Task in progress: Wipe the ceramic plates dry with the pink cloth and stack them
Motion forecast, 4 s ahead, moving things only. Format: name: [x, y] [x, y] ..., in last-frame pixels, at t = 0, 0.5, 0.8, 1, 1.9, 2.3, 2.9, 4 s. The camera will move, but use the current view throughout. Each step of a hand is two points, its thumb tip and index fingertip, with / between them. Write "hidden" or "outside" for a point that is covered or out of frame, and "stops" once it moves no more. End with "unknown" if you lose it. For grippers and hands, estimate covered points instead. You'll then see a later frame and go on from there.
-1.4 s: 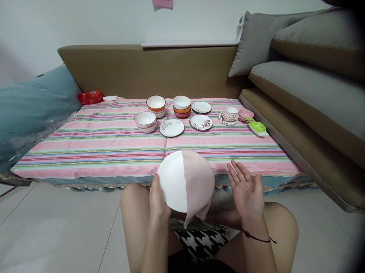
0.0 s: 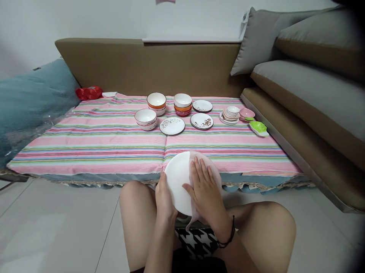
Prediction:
plain white ceramic plate: [192, 184] [192, 184] [190, 183] [191, 183] [189, 183] [184, 181] [185, 181] [193, 183]
pink cloth: [205, 187] [203, 187] [203, 188] [204, 187] [202, 187] [197, 184] [201, 183] [207, 187]
left hand: [164, 172]/[171, 171] [164, 172]/[172, 170] [162, 172]/[170, 170] [163, 171]/[170, 169] [160, 171]/[169, 168] [154, 172]/[164, 168] [156, 171]/[165, 169] [163, 170]/[171, 168]
right hand: [183, 183]/[191, 161] [192, 178]/[190, 161] [222, 167]/[215, 155] [232, 166]/[224, 162] [217, 171]/[211, 170] [208, 177]/[201, 180] [234, 169]/[224, 167] [225, 168]/[201, 169]

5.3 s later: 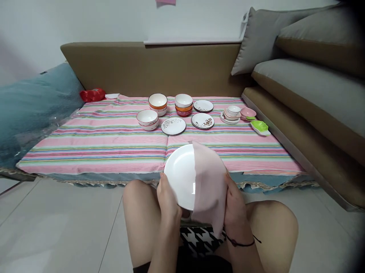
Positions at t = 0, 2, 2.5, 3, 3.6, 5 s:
plain white ceramic plate: [194, 178] [212, 181] [205, 203] [193, 214] [190, 179] [206, 169]
pink cloth: [210, 187] hidden [231, 196] [227, 201] [208, 188] [212, 184]
left hand: [163, 171]/[171, 170] [192, 172]/[192, 175] [187, 175]/[189, 174] [175, 176]/[177, 183] [168, 168]/[172, 170] [189, 173]/[189, 178]

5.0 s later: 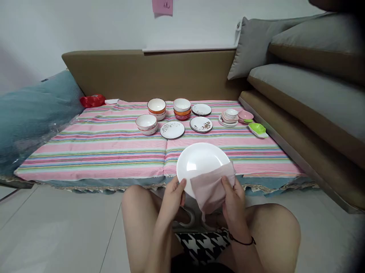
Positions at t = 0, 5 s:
plain white ceramic plate: [205, 173] [192, 187]
left hand: [189, 178]/[189, 183] [172, 173]/[167, 169]

